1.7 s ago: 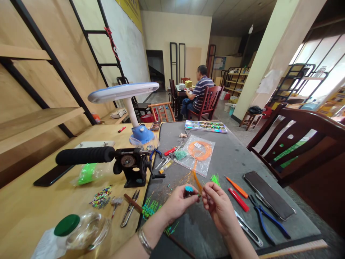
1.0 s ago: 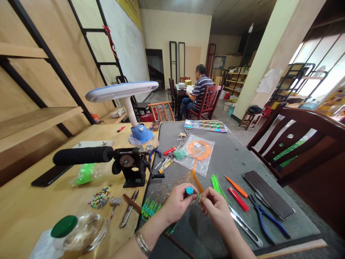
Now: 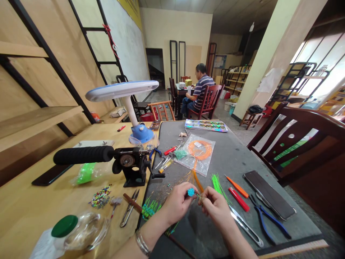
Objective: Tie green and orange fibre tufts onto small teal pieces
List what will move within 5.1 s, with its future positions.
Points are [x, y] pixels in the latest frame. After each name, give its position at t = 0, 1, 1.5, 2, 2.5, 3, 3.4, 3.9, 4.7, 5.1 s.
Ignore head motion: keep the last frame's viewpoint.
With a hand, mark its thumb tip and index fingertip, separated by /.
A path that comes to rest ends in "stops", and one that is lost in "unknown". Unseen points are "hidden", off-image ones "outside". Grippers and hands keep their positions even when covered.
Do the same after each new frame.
dark bundle with teal tips: [191, 193] [188, 189] [188, 188] [188, 189] [186, 192] [182, 186] [188, 190] [185, 189] [186, 187] [189, 192]
left hand: [196, 195]/[200, 196] [199, 197]/[198, 195] [198, 193]/[197, 193] [198, 195]/[198, 195] [197, 192]/[198, 194] [192, 187]/[194, 182] [200, 195]/[202, 192] [197, 191]/[198, 189] [196, 190]/[197, 193] [198, 194]/[199, 196]
right hand: [202, 200]/[203, 203] [199, 196]/[200, 201] [198, 196]/[200, 201] [199, 197]/[199, 203] [199, 196]/[199, 200] [202, 193]/[205, 199] [200, 191]/[201, 192] [196, 196]/[196, 195] [208, 192]/[208, 197] [200, 194]/[200, 203]

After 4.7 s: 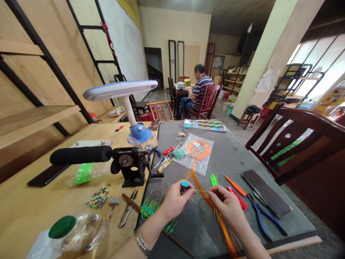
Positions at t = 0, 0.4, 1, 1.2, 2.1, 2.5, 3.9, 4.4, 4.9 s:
orange-handled needle tool: [236, 186] [236, 186] [236, 186] [236, 186] [233, 184] [223, 186] outside [198, 199] [201, 202]
left hand: [195, 189]/[196, 192] [197, 193]/[198, 195] [197, 194]/[198, 199] [198, 191]/[197, 196] [197, 191]/[195, 195] [193, 188]/[192, 192] [192, 188]/[193, 191] [195, 185]/[192, 189] [195, 188]/[191, 192]
right hand: [206, 191]/[207, 196] [199, 193]/[198, 202] [200, 191]/[198, 203] [199, 193]/[199, 199] [234, 183]/[235, 185] [223, 188]/[220, 189] outside [199, 201]/[195, 202] [200, 203]/[194, 196]

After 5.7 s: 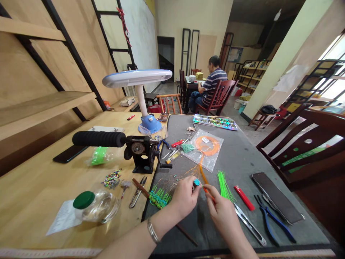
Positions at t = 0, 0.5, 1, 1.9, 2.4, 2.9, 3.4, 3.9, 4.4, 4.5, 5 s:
dark bundle with teal tips: [196, 183] [195, 180] [195, 181] [192, 180] [193, 179] [191, 178] [192, 178] [202, 190] [208, 206] [208, 206] [207, 202]
orange-handled needle tool: [211, 197] [211, 198] [212, 197] [206, 193] [209, 193] [207, 190] [208, 191] [226, 210] [229, 223] [229, 222] [232, 222]
left hand: [200, 185]/[201, 189] [206, 188]/[200, 190] [202, 187]/[202, 191] [200, 182]/[199, 185] [204, 181]/[200, 186] [203, 178]/[199, 184] [204, 180]/[201, 183] [216, 202]/[215, 191] [222, 220]/[222, 217] [221, 219]/[222, 217] [218, 210]/[220, 215]
right hand: [208, 195]/[203, 189] [208, 198]/[202, 191] [211, 197]/[202, 193] [205, 194]/[202, 187] [206, 191]/[202, 192] [205, 192]/[201, 192] [205, 190]/[201, 189] [221, 209]/[216, 208] [225, 222]/[221, 227] stops

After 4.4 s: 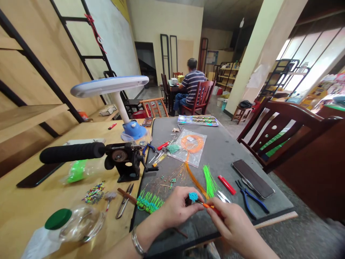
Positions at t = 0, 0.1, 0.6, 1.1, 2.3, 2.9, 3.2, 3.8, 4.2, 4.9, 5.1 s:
dark bundle with teal tips: [192, 197] [192, 197] [191, 194] [186, 186] [184, 182] [184, 182] [185, 182] [187, 184] [191, 189] [197, 191] [198, 200]
orange-handled needle tool: [211, 207] [211, 207] [214, 208] [200, 204] [201, 212] stops
blue-handled pliers: [249, 196] [249, 196] [249, 196] [249, 196] [209, 202] [207, 202] [208, 202] [212, 203] [211, 201] [225, 209] [233, 226]
left hand: [205, 206]/[205, 204] [204, 206]/[205, 204] [201, 198]/[203, 203] [197, 190]/[196, 195] [196, 187]/[195, 193] [196, 188]/[195, 191] [195, 189]/[194, 190] [197, 191]/[197, 191] [199, 196]/[200, 199] [207, 198]/[210, 200] [207, 206]/[211, 198]
right hand: [208, 208]/[206, 214] [208, 208]/[206, 214] [209, 206]/[208, 214] [200, 206]/[195, 200] [207, 209]/[203, 200] [206, 207]/[202, 200] [206, 207]/[202, 201] [208, 207]/[206, 204] [209, 201]/[206, 203] [221, 210]/[217, 207] [229, 229]/[224, 222]

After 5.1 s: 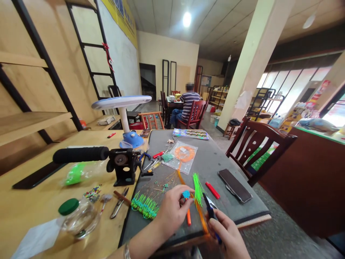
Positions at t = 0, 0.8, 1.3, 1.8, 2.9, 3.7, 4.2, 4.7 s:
blue-handled pliers: [212, 215] [207, 216] [201, 210] [197, 209] [198, 210] [198, 210] [198, 210] [201, 209]
left hand: [192, 199]/[196, 193] [197, 203]/[196, 202] [192, 199]/[190, 201] [188, 196]/[186, 200] [189, 200]/[191, 200] [191, 200]/[189, 201] [193, 200]/[191, 200] [193, 197]/[190, 199]
right hand: [208, 217]/[206, 216] [205, 219]/[200, 219] [198, 214]/[196, 216] [193, 216]/[190, 215] [197, 214]/[195, 218] [199, 213]/[195, 217] [200, 213]/[193, 216] [201, 211]/[195, 214]

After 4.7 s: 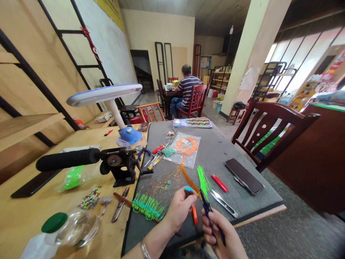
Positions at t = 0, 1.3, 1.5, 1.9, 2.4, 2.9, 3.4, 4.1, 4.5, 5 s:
dark bundle with teal tips: [189, 191] [182, 188] [182, 188] [182, 189] [185, 190] [184, 193] [184, 183] [186, 185] [189, 188] [188, 187]
blue-handled pliers: [208, 212] [239, 193] stops
silver thread snips: [224, 204] [225, 200] [223, 202] [200, 199] [197, 198] [202, 199] [221, 196] [225, 199] stops
red lighter: [219, 183] [219, 183] [219, 183] [219, 183] [219, 183] [219, 183] [219, 183] [206, 193] [203, 194] [202, 195]
left hand: [198, 197]/[195, 198] [192, 192]/[189, 194] [193, 192]/[190, 193] [194, 191]/[191, 194] [195, 194]/[195, 197] [195, 196]/[195, 199] [193, 185]/[193, 190] [192, 184]/[195, 188] [194, 187]/[196, 191] [193, 186]/[195, 191]
right hand: [208, 212]/[202, 214] [224, 199]/[224, 202] [222, 194]/[223, 197] [202, 201]/[198, 201] [195, 202]/[193, 202] [200, 197]/[200, 205] [220, 192]/[220, 188] [206, 180]/[200, 196] [202, 182]/[200, 198] [201, 182]/[200, 197]

